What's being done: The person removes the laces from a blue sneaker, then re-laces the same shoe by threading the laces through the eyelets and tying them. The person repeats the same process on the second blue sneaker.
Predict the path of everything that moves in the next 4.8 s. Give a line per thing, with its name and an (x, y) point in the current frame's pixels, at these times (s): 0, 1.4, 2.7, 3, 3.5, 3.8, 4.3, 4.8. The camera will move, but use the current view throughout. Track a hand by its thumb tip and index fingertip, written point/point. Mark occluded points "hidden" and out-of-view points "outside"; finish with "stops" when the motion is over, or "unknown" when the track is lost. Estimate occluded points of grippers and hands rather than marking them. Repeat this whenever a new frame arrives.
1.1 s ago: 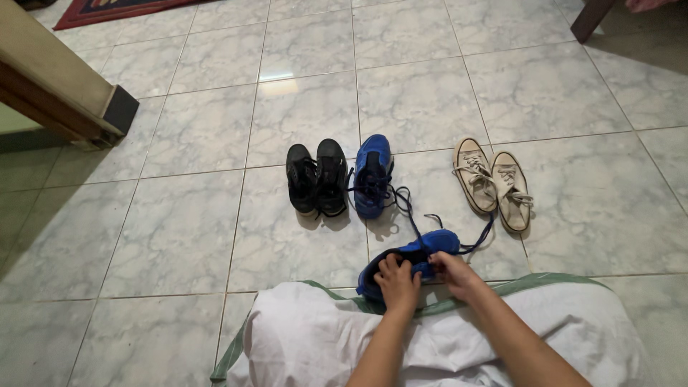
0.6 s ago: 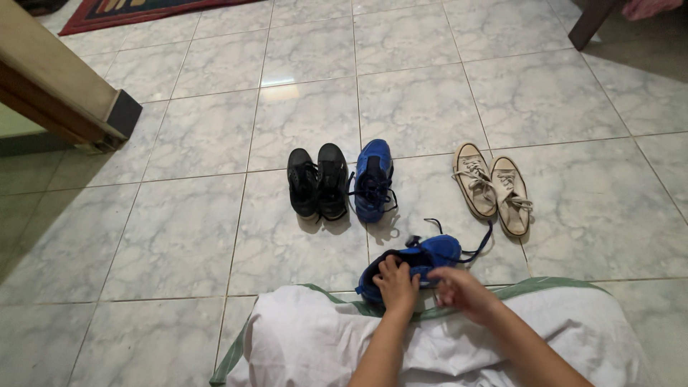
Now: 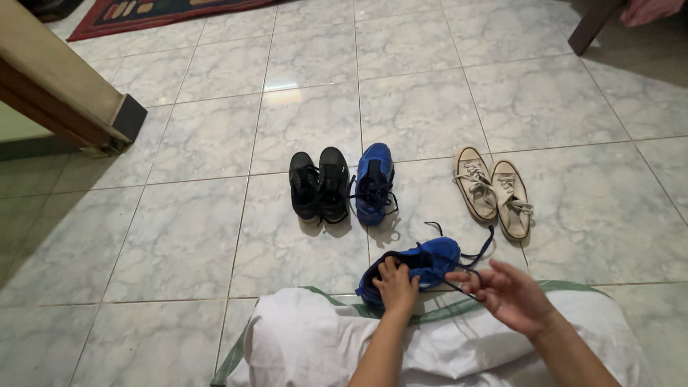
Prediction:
dark navy shoelace: (473, 263) (481, 230) (478, 252) (478, 251) (481, 170) (463, 179) (455, 209) (455, 209)
left hand: (418, 278)/(407, 272) (418, 279)/(412, 274) (417, 277)/(415, 274) (415, 275)/(414, 271) (413, 280)/(410, 271) (415, 280)/(409, 266) (419, 284)/(411, 261) (420, 258)/(410, 253)
right hand: (495, 262)/(467, 277) (513, 207)/(528, 206) (424, 256)/(430, 254) (426, 254)/(430, 249) (511, 94)/(523, 86) (487, 125)/(483, 116) (432, 274)/(426, 261) (432, 264)/(433, 261)

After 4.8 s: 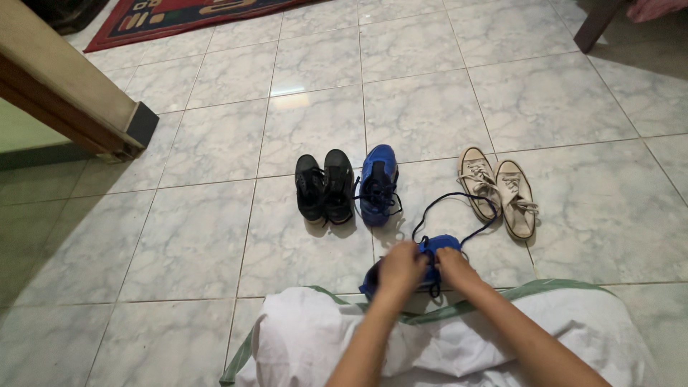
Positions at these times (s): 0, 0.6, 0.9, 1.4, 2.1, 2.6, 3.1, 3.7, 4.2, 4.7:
dark navy shoelace: (460, 210) (472, 220) (485, 225) (485, 224) (467, 215) (444, 204) (442, 204) (460, 209) stops
left hand: (424, 257)/(415, 253) (427, 283)/(418, 267) (418, 284)/(418, 268) (425, 281)/(422, 267) (426, 270)/(416, 255) (430, 273)/(418, 248) (426, 257)/(420, 247) (417, 245)/(414, 248) stops
right hand: (438, 265)/(438, 261) (452, 247)/(452, 251) (528, 217)/(526, 223) (526, 198)/(526, 200) (448, 234)/(450, 233) (434, 182)/(443, 184) (436, 188)/(447, 180) (413, 234)/(418, 232) (419, 242)/(420, 239) (444, 210)/(441, 208)

